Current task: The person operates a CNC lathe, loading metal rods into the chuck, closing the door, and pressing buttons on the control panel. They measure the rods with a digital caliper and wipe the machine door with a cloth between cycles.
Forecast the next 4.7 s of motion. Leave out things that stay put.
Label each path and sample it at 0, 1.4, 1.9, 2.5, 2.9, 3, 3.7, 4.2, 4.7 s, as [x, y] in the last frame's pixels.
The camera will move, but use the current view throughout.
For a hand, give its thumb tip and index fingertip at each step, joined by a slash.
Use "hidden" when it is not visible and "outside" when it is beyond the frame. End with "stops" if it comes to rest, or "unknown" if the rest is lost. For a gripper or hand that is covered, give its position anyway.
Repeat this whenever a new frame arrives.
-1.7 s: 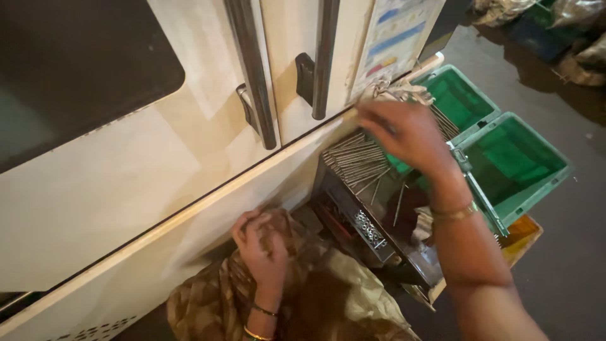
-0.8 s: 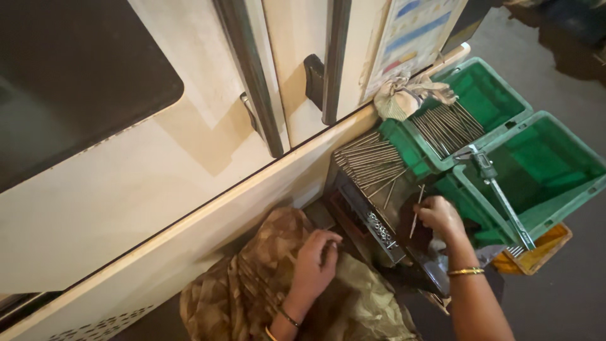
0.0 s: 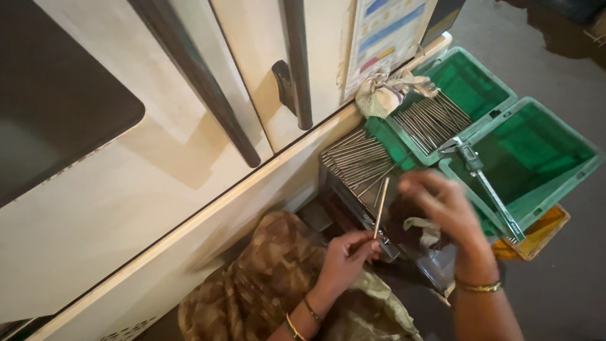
thin metal rod: [381, 208] [204, 323] outside outside outside outside outside outside outside
digital caliper: [479, 174] [336, 236] [295, 255] [278, 266] [283, 259] [282, 258] [286, 257] [286, 248] [280, 254]
left hand: [377, 244]/[380, 236] [249, 310]/[241, 298] [206, 333]/[198, 329] outside outside outside outside outside/[190, 338] outside
right hand: [409, 189]/[404, 181] [309, 274]/[321, 248] [253, 310]/[260, 283] [222, 338]/[224, 306] [228, 332]/[245, 310] [229, 331]/[243, 304] [240, 319]/[253, 290] [241, 314]/[258, 296] [241, 319]/[248, 300]

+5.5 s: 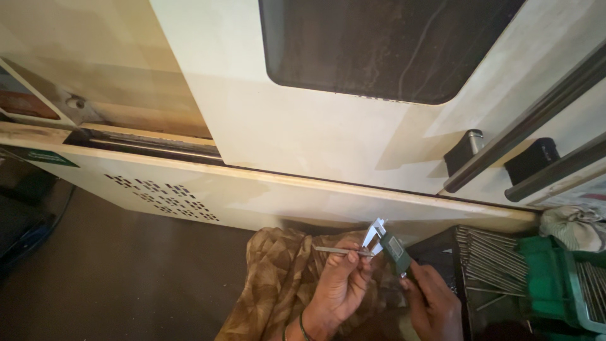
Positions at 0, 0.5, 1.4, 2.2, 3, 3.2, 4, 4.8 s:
thin metal rod: [345, 251] [347, 254] [358, 252] [346, 249] [350, 249] [357, 249] [350, 242] [348, 235]
digital caliper: [401, 261] [403, 263] [420, 270] [410, 273] [421, 268] [421, 274] [396, 300] [387, 300]
left hand: [353, 255]/[353, 248] [356, 258]/[356, 252] [347, 241]/[372, 238] [338, 238]/[353, 229] [353, 247]/[356, 230] [354, 251]/[360, 239] [346, 257]/[362, 235] [354, 249]/[358, 227]
right hand: [406, 280]/[408, 259] [405, 278]/[414, 269] [423, 278]/[434, 270] [405, 287]/[426, 275] [417, 285]/[429, 273] [419, 293]/[429, 279] [407, 318]/[411, 298] [398, 318]/[402, 295]

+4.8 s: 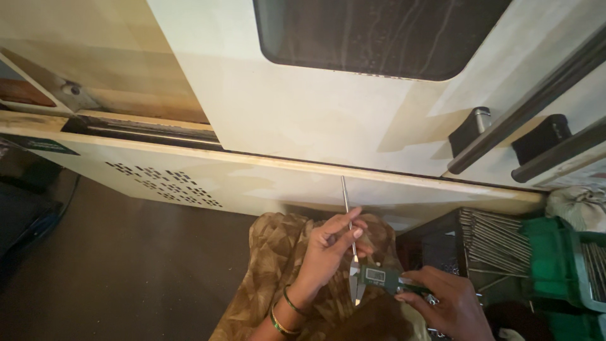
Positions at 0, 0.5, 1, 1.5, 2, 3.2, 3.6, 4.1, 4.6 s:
thin metal rod: [349, 218] [345, 217] [340, 216] [342, 216] [350, 215] [386, 234] [485, 292] [584, 318] outside
digital caliper: [389, 281] [383, 276] [379, 275] [381, 277] [381, 276] [524, 267] outside outside hidden
left hand: [356, 232]/[360, 210] [352, 228]/[354, 208] [348, 227]/[351, 207] [349, 230]/[336, 193] [352, 226]/[341, 196] [387, 247]/[390, 232] [484, 304]/[485, 294] [584, 330]/[585, 321] outside
right hand: [400, 299]/[405, 276] [373, 295]/[398, 271] [377, 286]/[396, 271] [379, 288]/[393, 268] [379, 282]/[391, 266] [536, 278]/[565, 276] outside outside outside

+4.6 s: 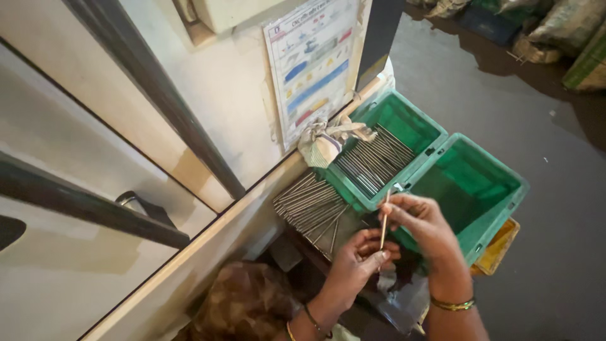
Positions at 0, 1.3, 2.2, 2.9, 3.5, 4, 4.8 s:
left hand: [386, 252]/[387, 234] [346, 252]/[352, 250] [322, 240]/[329, 241] [331, 248]/[339, 249] [337, 253]/[345, 253] [340, 259]/[347, 259] [339, 280]/[347, 279]
right hand: [388, 208]/[381, 207] [358, 149]/[361, 146] [381, 163]/[384, 165] [384, 172]/[384, 177] [381, 148]/[377, 150] [369, 160]/[363, 153] [358, 159]/[347, 153]

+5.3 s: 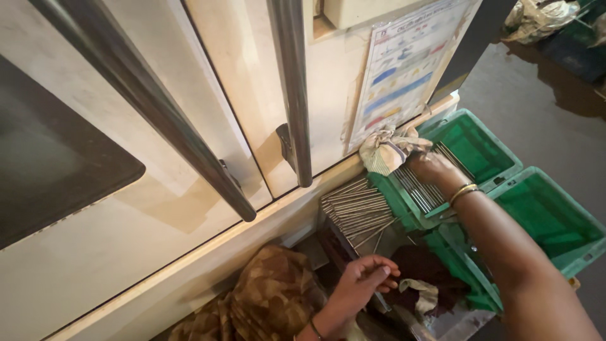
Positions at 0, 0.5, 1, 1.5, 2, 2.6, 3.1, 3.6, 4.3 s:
off-white cloth: [389, 150] [389, 150] [389, 150] [389, 150] [387, 151] [313, 239] [259, 263] [265, 265] [309, 272]
left hand: [386, 267]/[394, 267] [374, 271]/[382, 271] [354, 287]/[362, 285] [338, 307]/[346, 302] [303, 292]/[316, 289] [258, 311]/[290, 280] [231, 315]/[243, 297] [237, 312]/[245, 291] outside/[280, 319]
right hand: [417, 169]/[408, 162] [417, 176]/[412, 166] [392, 297]/[395, 281] [374, 195]/[395, 165] [371, 187]/[402, 162] [331, 294]/[315, 283] outside/[250, 323] [269, 325]/[267, 309] [320, 263]/[296, 268]

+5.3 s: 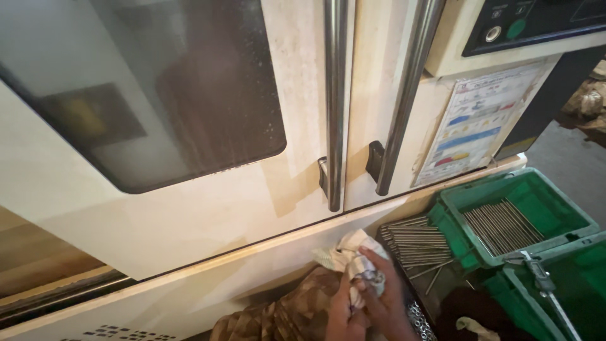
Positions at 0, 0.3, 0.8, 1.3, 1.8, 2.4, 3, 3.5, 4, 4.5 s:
off-white cloth: [355, 262] [426, 228] [464, 167] [460, 170] [469, 176] [449, 187] stops
left hand: [363, 298]/[357, 264] [369, 278]/[373, 272] [348, 186]/[323, 156] [351, 150]/[337, 135] [344, 163]/[331, 143] [349, 174]/[338, 153] [336, 194]/[327, 165] [218, 199]/[200, 182] [213, 184]/[202, 166] [210, 183]/[201, 168]
right hand: [361, 278]/[365, 250] [436, 218]/[454, 208] [456, 165]/[482, 154] [439, 170]/[462, 159] [433, 177]/[439, 164] [309, 91]/[317, 85] [316, 115]/[320, 110] [310, 141]/[313, 135] stops

